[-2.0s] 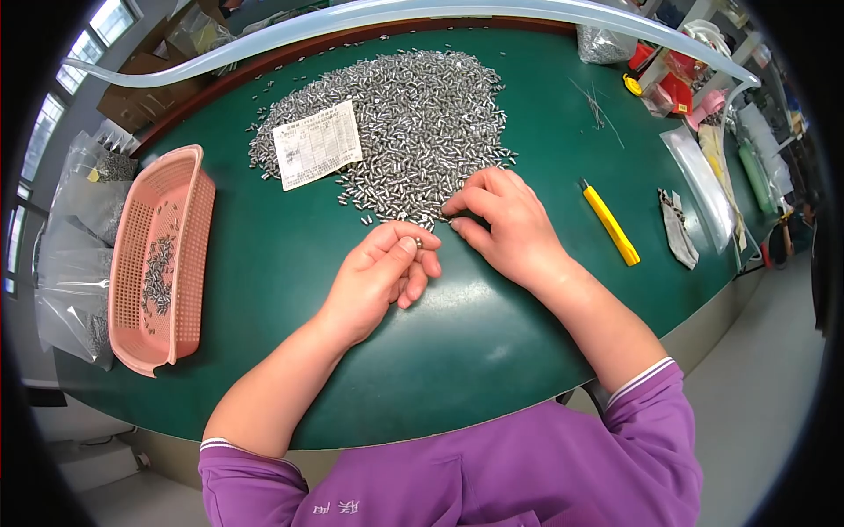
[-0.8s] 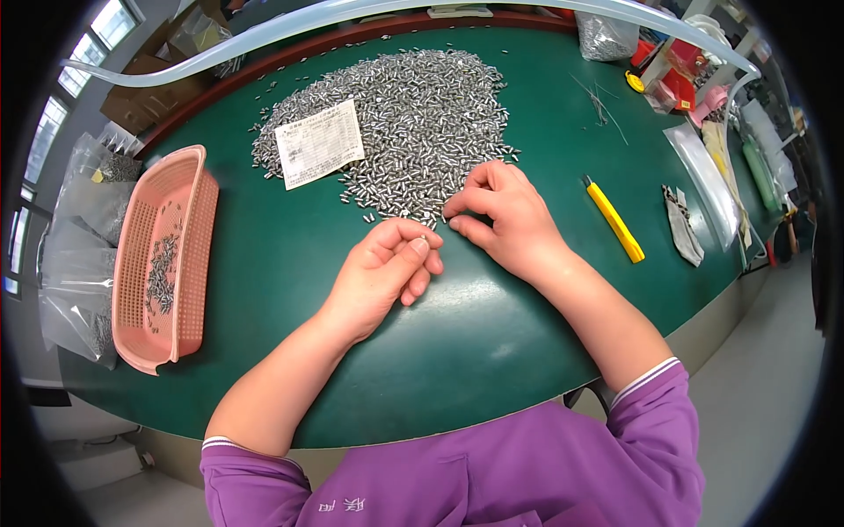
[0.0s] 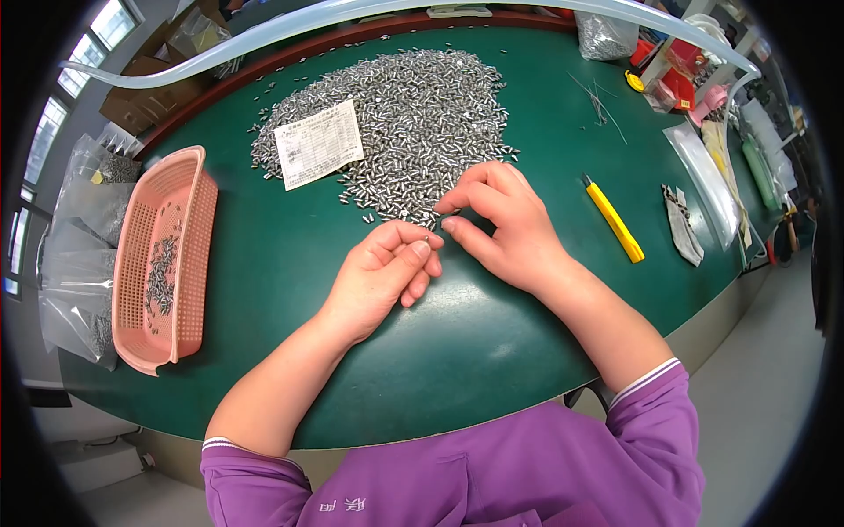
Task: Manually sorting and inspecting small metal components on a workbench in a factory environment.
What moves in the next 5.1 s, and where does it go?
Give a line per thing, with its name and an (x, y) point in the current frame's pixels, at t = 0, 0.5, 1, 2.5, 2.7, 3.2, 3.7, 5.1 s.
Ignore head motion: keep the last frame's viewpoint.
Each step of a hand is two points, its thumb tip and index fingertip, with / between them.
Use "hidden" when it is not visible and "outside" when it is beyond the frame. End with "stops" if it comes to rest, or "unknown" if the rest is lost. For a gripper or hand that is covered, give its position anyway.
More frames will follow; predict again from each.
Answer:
handful of small metal pins: hidden hidden hidden hidden hidden hidden (401, 248) (419, 237)
left hand: (424, 243)/(437, 244) (417, 233)/(430, 247) (426, 243)/(435, 242) (432, 250)/(441, 256) (430, 251)/(442, 255) (406, 230)/(418, 224) (428, 243)/(432, 238) (417, 230)/(432, 242)
right hand: (455, 223)/(454, 209) (445, 235)/(443, 224) (451, 222)/(447, 216) (437, 239)/(435, 234) (437, 237)/(436, 233) (454, 231)/(453, 219) (446, 231)/(437, 221) (472, 201)/(471, 192)

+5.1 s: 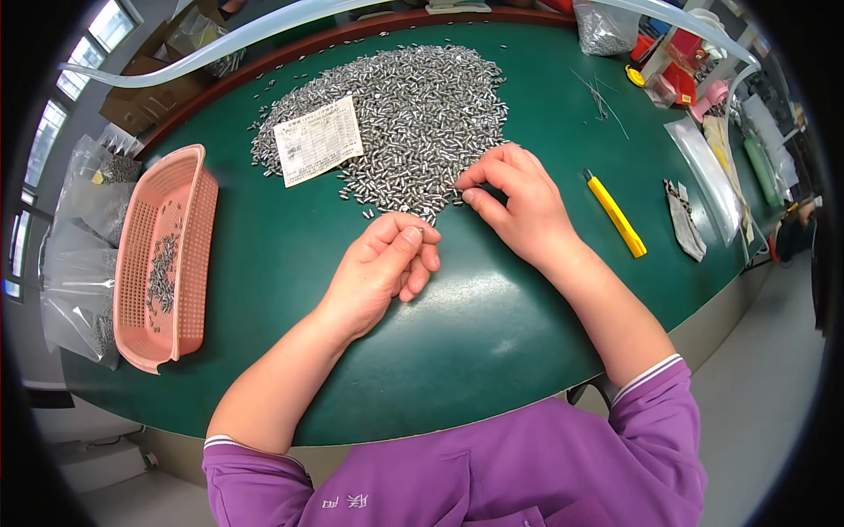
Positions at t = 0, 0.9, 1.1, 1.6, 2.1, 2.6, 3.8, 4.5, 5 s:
handful of small metal pins: (419, 232) (401, 239) (423, 234) (422, 236) (404, 242) (419, 232) (403, 239) (404, 238) (408, 244)
small silver metal pin: (459, 192) (432, 226) hidden hidden hidden hidden hidden hidden hidden
left hand: (417, 225)/(433, 237) (423, 234)/(432, 230) (420, 229)/(434, 232) (416, 226)/(435, 231) (428, 238)/(434, 231) (417, 226)/(431, 234) (422, 234)/(433, 235) (426, 235)/(435, 226) unknown
right hand: (473, 196)/(472, 187) (445, 228)/(440, 216) (472, 196)/(466, 184) (473, 207)/(473, 198) (443, 240)/(437, 227) (467, 208)/(463, 199) (477, 194)/(475, 183) (455, 210)/(453, 205) (465, 205)/(458, 195)

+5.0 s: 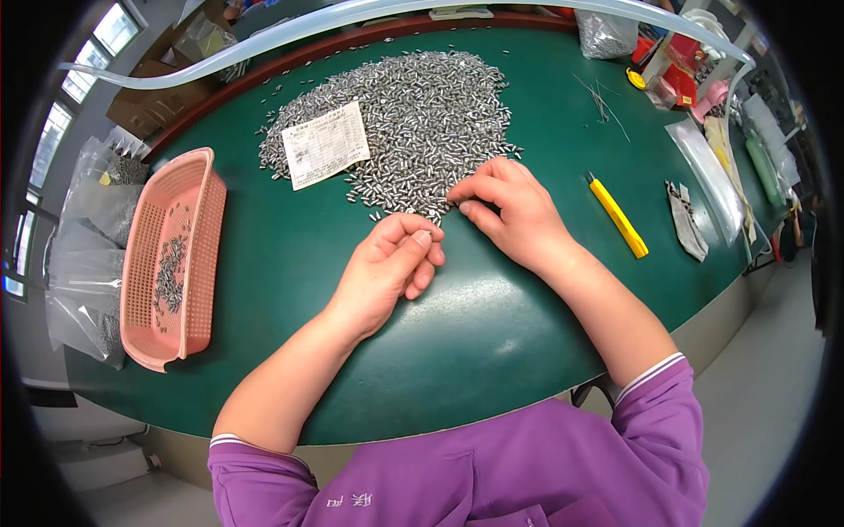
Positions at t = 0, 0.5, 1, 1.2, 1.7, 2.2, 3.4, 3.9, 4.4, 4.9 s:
right hand: (470, 208)/(462, 198) (474, 207)/(473, 195) (445, 246)/(431, 207) (446, 249)/(428, 204) (467, 210)/(463, 199) (453, 218)/(452, 209) (470, 215)/(470, 206) (450, 223)/(446, 213) (461, 219)/(461, 208) (448, 225)/(440, 214)

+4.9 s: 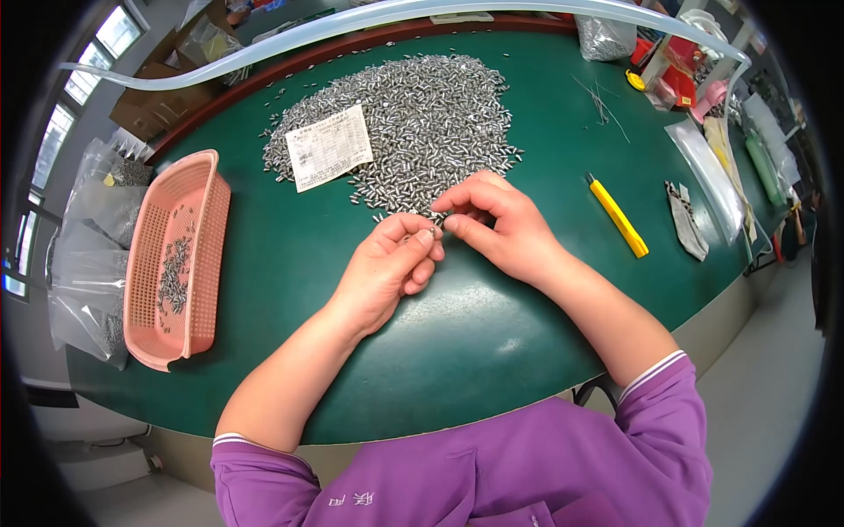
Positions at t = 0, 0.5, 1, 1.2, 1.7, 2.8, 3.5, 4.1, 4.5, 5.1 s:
handful of small metal pins: (407, 238) (416, 250) (413, 254) (411, 236) (410, 241) (410, 251) (413, 254) (415, 256) (416, 258) (411, 239)
left hand: (430, 232)/(435, 230) (418, 229)/(433, 232) (417, 228)/(431, 229) (423, 231)/(433, 229) (431, 235)/(438, 228) (408, 222)/(429, 225) (421, 223)/(430, 224) (423, 232)/(435, 234) (418, 226)/(439, 233) (418, 234)/(428, 231)
right hand: (450, 225)/(443, 215) (467, 220)/(465, 210) (462, 226)/(462, 216) (463, 225)/(464, 218) (446, 229)/(447, 223) (462, 214)/(457, 204) (462, 215)/(466, 206) (476, 189)/(465, 171) (495, 190)/(483, 170) (489, 202)/(475, 189)

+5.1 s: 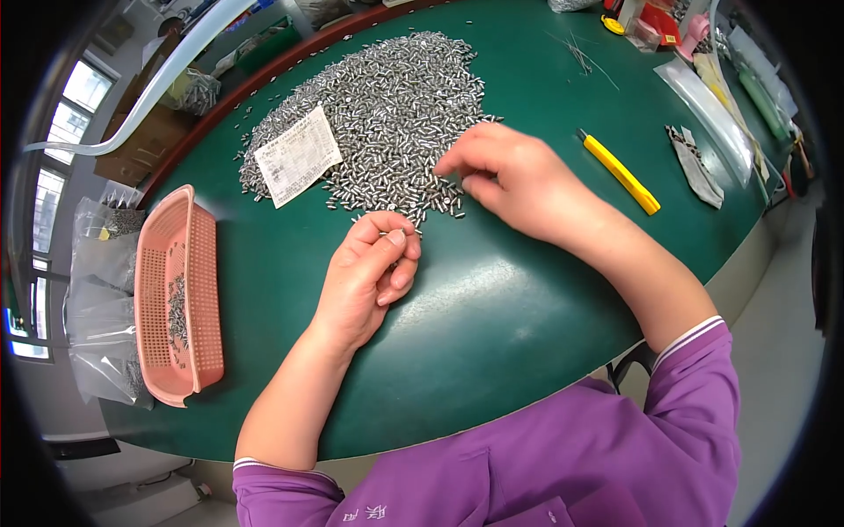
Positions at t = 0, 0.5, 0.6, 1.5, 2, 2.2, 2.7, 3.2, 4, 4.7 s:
handful of small metal pins: (390, 237) (391, 256) (396, 256) (401, 265) (394, 246) (394, 246) (400, 258) (397, 247) (400, 258) (392, 243)
left hand: (396, 230)/(407, 225) (388, 230)/(404, 227) (395, 234)/(410, 226) (405, 232)/(421, 231) (418, 242)/(426, 226) (416, 243)/(425, 230) (399, 229)/(419, 226) (417, 243)/(425, 234) (395, 224)/(421, 229) (412, 237)/(421, 230)
right hand: (470, 180)/(452, 169) (475, 201)/(466, 191) (466, 205)/(458, 195) (470, 213)/(466, 205) (432, 242)/(426, 229) (435, 227)/(430, 217) (465, 212)/(462, 204) (436, 241)/(432, 231) (471, 205)/(466, 194) (437, 219)/(434, 210)

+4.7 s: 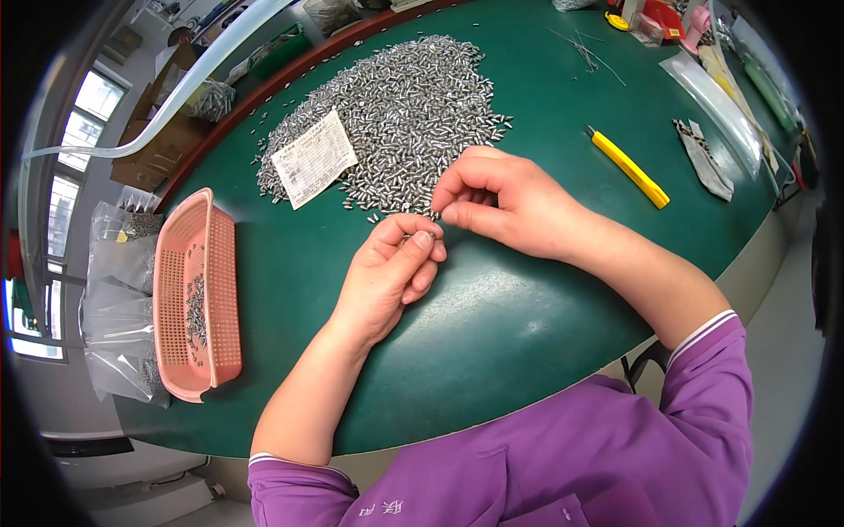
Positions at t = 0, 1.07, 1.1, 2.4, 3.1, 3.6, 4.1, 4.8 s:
handful of small metal pins: (407, 240) (405, 238) (406, 238) (404, 237) (412, 260) (416, 257) (406, 247) (408, 246)
left hand: (427, 233)/(436, 227) (425, 231)/(435, 221) (427, 233)/(435, 222) (420, 228)/(433, 224) (416, 226)/(428, 221) (419, 225)/(434, 225) (394, 218)/(421, 220) (395, 214)/(423, 221)
right hand: (451, 216)/(448, 207) (455, 214)/(449, 208) (452, 218)/(446, 212) (460, 208)/(460, 198) (462, 224)/(461, 213) (452, 217)/(444, 205) (466, 197)/(454, 186) (451, 199)/(450, 193)

